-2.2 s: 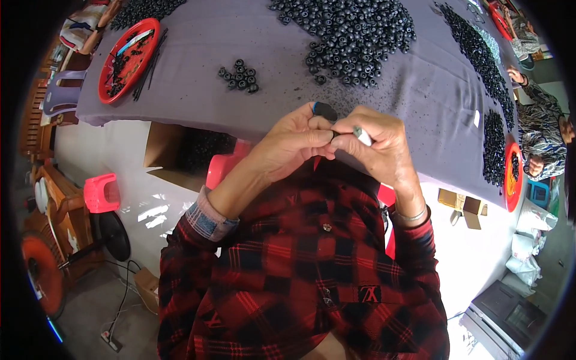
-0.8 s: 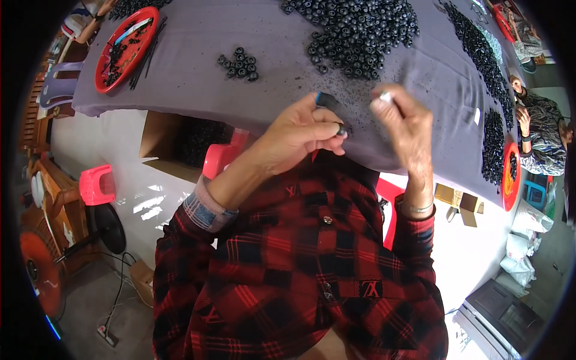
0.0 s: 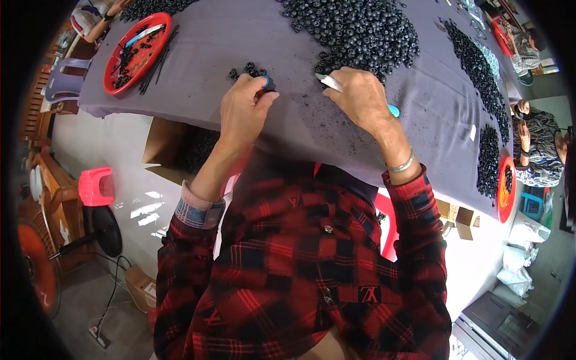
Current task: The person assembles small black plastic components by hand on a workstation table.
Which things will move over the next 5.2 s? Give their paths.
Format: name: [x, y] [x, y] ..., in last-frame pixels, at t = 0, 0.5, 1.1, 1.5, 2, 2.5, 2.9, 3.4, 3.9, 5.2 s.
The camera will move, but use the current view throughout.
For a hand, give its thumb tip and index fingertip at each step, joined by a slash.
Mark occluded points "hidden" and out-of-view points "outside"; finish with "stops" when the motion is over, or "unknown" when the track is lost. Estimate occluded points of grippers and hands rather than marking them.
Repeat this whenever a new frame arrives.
white and blue craft knife: [332, 83] [351, 130] [362, 129] [347, 131] [341, 129] [350, 132] [358, 135] [385, 124] [396, 102] [370, 133]
black plastic ring: hidden [335, 124] [333, 133] [328, 118] [328, 119] [348, 148] [340, 134] hidden hidden hidden
left hand: [275, 92]/[266, 84] [332, 125]/[330, 113] [331, 130]/[336, 118] [320, 113]/[325, 104] [319, 115]/[326, 106] [343, 144]/[346, 129] [330, 127]/[329, 115] [300, 105]/[292, 101] [255, 72]/[248, 63] [336, 125]/[342, 105]
right hand: [328, 91]/[339, 86] [339, 129]/[338, 118] [334, 140]/[336, 133] [342, 134]/[344, 122] [334, 134]/[336, 123] [360, 99]/[360, 97] [335, 140]/[336, 128] [368, 121]/[375, 127] [388, 104]/[391, 101] [338, 137]/[343, 124]

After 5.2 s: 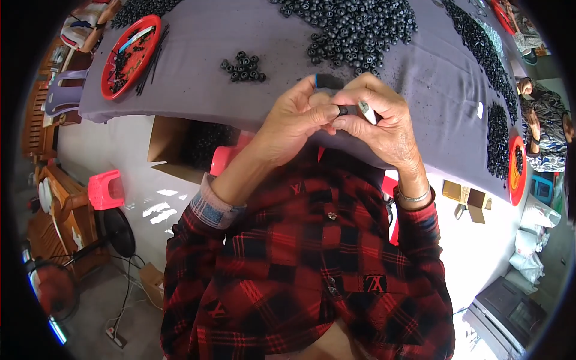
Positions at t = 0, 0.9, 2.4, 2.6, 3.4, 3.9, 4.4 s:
white and blue craft knife: [368, 112] [350, 110] [363, 107] [353, 70] [382, 97] [377, 114] [373, 101]
black plastic ring: [343, 110] [329, 101] [340, 125] hidden hidden hidden hidden
black plastic ring: hidden hidden hidden hidden [349, 102] [348, 116] [343, 116]
left hand: [332, 106]/[338, 86] [323, 95]/[326, 84] [334, 116]/[338, 103] [299, 92]/[294, 90] [339, 98]/[346, 88] [341, 110]/[351, 99] [339, 113]/[344, 99]
right hand: [335, 119]/[339, 105] [340, 116]/[345, 95] [340, 112]/[346, 114] [342, 76]/[353, 73] [347, 109]/[345, 98] [337, 125]/[342, 112] [345, 104]/[340, 111]

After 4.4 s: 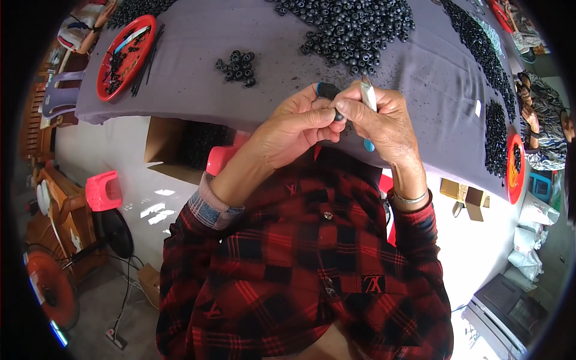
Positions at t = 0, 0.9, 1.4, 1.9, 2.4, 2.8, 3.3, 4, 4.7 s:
white and blue craft knife: [369, 99] [356, 63] [383, 79] [367, 111] [361, 107] [367, 96] [345, 118] [360, 127] [391, 76]
black plastic ring: hidden hidden [348, 79] [336, 109] [334, 110] [332, 113] [328, 109] [340, 127] hidden
left hand: [334, 112]/[340, 97] [257, 69]/[255, 61] [305, 77]/[308, 70] [329, 107]/[336, 87] [329, 108]/[340, 80] [325, 110]/[330, 83] [321, 109]/[326, 83] [334, 128]/[333, 100] [253, 65]/[247, 57]
right hand: [340, 103]/[335, 109] [351, 75]/[364, 69] [347, 88]/[350, 77] [332, 120]/[336, 103] [324, 121]/[330, 110] [345, 97]/[344, 96] [334, 125]/[336, 114] [332, 136]/[338, 119] [379, 81]/[389, 80]

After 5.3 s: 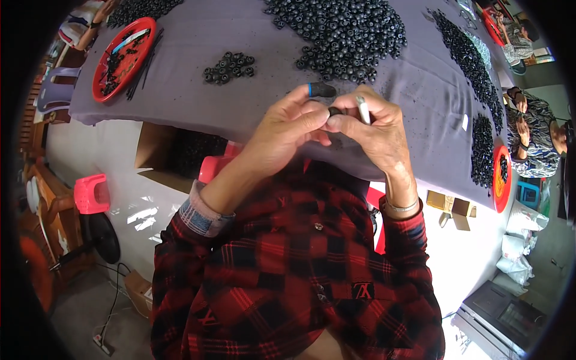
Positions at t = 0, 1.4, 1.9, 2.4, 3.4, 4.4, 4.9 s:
white and blue craft knife: [364, 110] [361, 117] [340, 134] [337, 134] [384, 88] [353, 137] [358, 128]
black plastic ring: [334, 112] [329, 133] [322, 125] [323, 128] hidden hidden hidden
left hand: [325, 111]/[328, 97] [326, 130]/[335, 111] [317, 118]/[324, 104] [318, 122]/[324, 110] [274, 96]/[270, 91] [325, 130]/[329, 115] [325, 134]/[335, 111]
right hand: [333, 121]/[335, 112] [332, 126]/[330, 127] [330, 142]/[331, 127] [326, 145]/[328, 131] [372, 92]/[382, 92] [322, 145]/[330, 132] [328, 137]/[331, 139]

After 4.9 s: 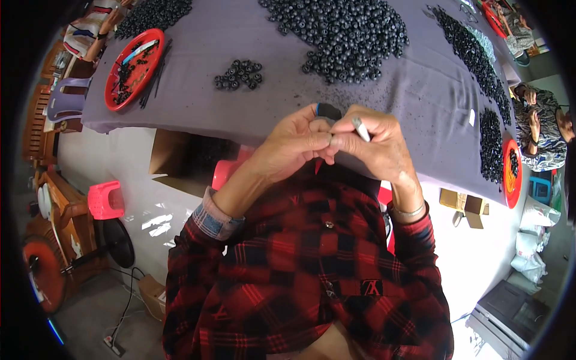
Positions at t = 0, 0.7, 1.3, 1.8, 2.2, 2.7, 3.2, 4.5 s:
white and blue craft knife: [362, 130] [338, 137] [356, 107] [373, 125] [381, 119] [374, 124] [384, 116] [395, 117]
black plastic ring: [331, 137] [325, 126] [337, 145] [327, 145] hidden hidden hidden hidden
handful of black plastic rings: [239, 76] [239, 76] [239, 76] [239, 76] [243, 76] [231, 78] [172, 131] hidden
left hand: [330, 137]/[339, 115] [318, 120]/[324, 104] [332, 137]/[337, 120] [323, 135]/[319, 124] [254, 72]/[242, 60] [250, 78]/[240, 70] [180, 124]/[172, 121] [334, 49]/[331, 40]
right hand: [333, 140]/[336, 141] [328, 145]/[334, 126] [350, 113]/[354, 103] [350, 121]/[358, 127] [367, 120]/[378, 124] [362, 122]/[379, 126] [374, 116]/[388, 122] [389, 117]/[399, 119]

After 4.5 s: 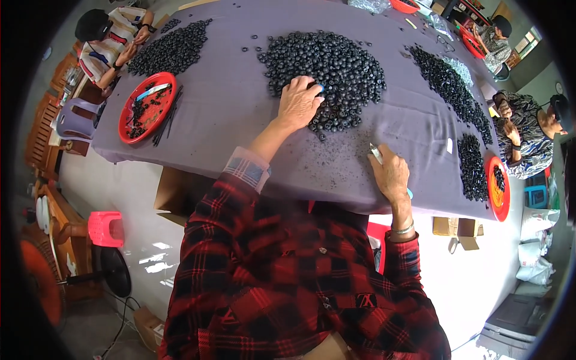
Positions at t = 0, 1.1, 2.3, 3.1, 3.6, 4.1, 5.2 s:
white and blue craft knife: [377, 155] [378, 154] [378, 153] [329, 149] [333, 165] [341, 154] [321, 173]
black plastic ring: hidden hidden hidden [303, 144] [317, 165] [314, 170] [306, 164]
left hand: [322, 99]/[319, 90] [259, 112]/[239, 95] [294, 156]/[293, 142] [299, 143]/[300, 141] [309, 162]/[312, 151] [309, 166]/[314, 157] [301, 161]/[305, 147]
right hand: [371, 155]/[381, 157] [372, 155]/[381, 155] [371, 155]/[381, 155] [313, 158]/[317, 140] [313, 171]/[319, 162] [318, 162]/[318, 164] [312, 179]/[316, 163]

